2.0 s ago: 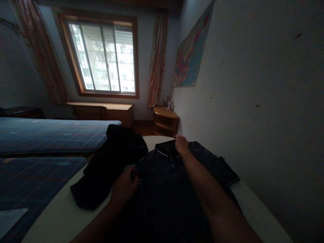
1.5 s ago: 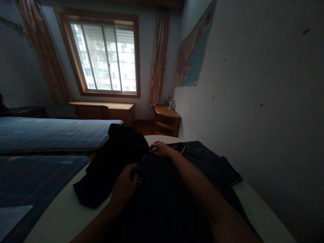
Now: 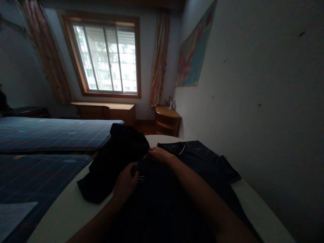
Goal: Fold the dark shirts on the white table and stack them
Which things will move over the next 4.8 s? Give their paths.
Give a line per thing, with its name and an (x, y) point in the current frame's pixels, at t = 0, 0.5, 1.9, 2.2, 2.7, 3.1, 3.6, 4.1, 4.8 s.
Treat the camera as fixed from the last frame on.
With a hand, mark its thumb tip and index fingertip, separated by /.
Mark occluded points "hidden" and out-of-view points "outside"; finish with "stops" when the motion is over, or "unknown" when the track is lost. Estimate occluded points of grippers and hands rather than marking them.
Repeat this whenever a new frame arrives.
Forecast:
right hand: (149, 157)/(148, 157) (153, 147)/(149, 145) (154, 145)/(153, 145) (155, 148)/(158, 151) (154, 145)/(155, 146) (152, 145)/(154, 141) (151, 145)/(149, 139) (149, 150)/(144, 141) (162, 161)/(160, 157)

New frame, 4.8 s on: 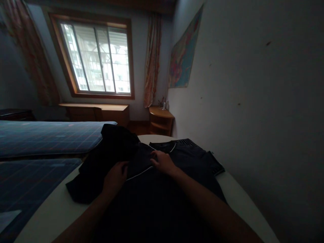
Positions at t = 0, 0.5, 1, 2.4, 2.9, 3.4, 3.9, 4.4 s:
left hand: (126, 167)/(128, 163) (143, 183)/(147, 173) (142, 182)/(146, 172) (136, 170)/(136, 164) (130, 168)/(132, 164) (167, 157)/(169, 155) (175, 146)/(177, 146) (171, 145)/(173, 142)
right hand: (153, 159)/(152, 155) (208, 152)/(213, 154) (209, 157)/(211, 158) (187, 157)/(189, 153) (195, 157)/(197, 158) (200, 162)/(200, 163) (201, 163)/(198, 160) (202, 163)/(197, 161)

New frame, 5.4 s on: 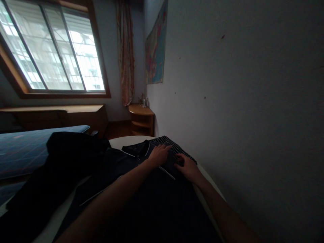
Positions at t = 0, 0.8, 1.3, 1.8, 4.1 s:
navy polo shirt with white trim: (140, 194) (139, 201) (137, 206) (136, 206) (126, 218)
left hand: (168, 153)/(172, 146) (164, 144)/(162, 144) unknown
right hand: (176, 165)/(175, 155) (171, 179)/(166, 169) (179, 184)/(175, 178) (171, 206)/(164, 195) outside

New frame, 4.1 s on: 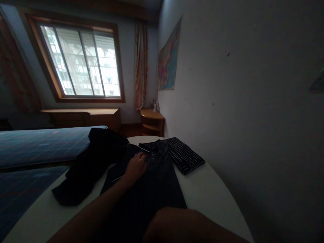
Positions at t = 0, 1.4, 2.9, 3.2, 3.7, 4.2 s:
navy polo shirt with white trim: (146, 194) (141, 188) (145, 185) (146, 185) (147, 185) (149, 184)
left hand: (145, 163)/(147, 157) (120, 168)/(123, 163) (127, 176)/(130, 172) (133, 171)/(135, 170) (136, 180)/(136, 176) (141, 188)/(138, 183)
right hand: outside (128, 153)/(130, 151) (136, 143)/(137, 146) (139, 142)/(140, 142) (138, 147)/(139, 147) (142, 146)/(144, 142)

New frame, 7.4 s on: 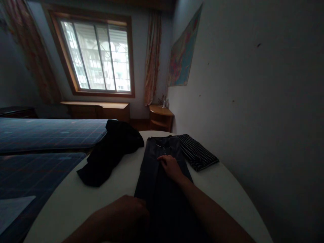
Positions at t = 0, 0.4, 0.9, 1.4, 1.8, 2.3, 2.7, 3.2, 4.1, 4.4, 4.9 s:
navy polo shirt with white trim: (163, 187) (164, 188) (164, 187) (164, 187) (164, 187) (159, 181) (161, 181) (161, 179) (159, 175) stops
left hand: (133, 229)/(143, 237) (146, 240)/(158, 242) outside outside/(173, 242) (151, 184)/(153, 171) (151, 170)/(149, 161) (151, 198)/(158, 189) (159, 209)/(163, 210) (165, 231)/(168, 222) (166, 231)/(167, 230) (169, 241)/(173, 238)
right hand: (161, 161)/(156, 159) (164, 159)/(158, 157) (164, 161)/(158, 159) (164, 161)/(158, 159) (162, 163)/(159, 157) (158, 155)/(155, 151) (156, 158)/(157, 157) (156, 156)/(158, 157) (149, 146)/(150, 144) (150, 146)/(149, 144) (153, 150)/(152, 143)

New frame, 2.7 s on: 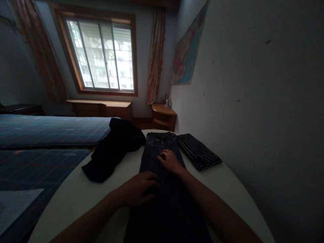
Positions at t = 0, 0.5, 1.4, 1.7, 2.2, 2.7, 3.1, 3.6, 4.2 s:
navy polo shirt with white trim: (163, 180) (163, 178) (161, 174) (161, 173) (161, 176) (163, 177) stops
left hand: (152, 196)/(160, 188) (160, 207)/(164, 208) (166, 229)/(169, 220) (167, 228)/(168, 228) (170, 238)/(174, 236) (176, 236)/(181, 231) outside/(181, 238) outside outside
right hand: (158, 157)/(159, 156) (158, 155)/(160, 156) (151, 145)/(152, 142) (152, 144)/(151, 143) (155, 148)/(154, 142) (169, 159)/(164, 157) (170, 176)/(165, 167) (171, 170)/(166, 169) (167, 153)/(162, 152)

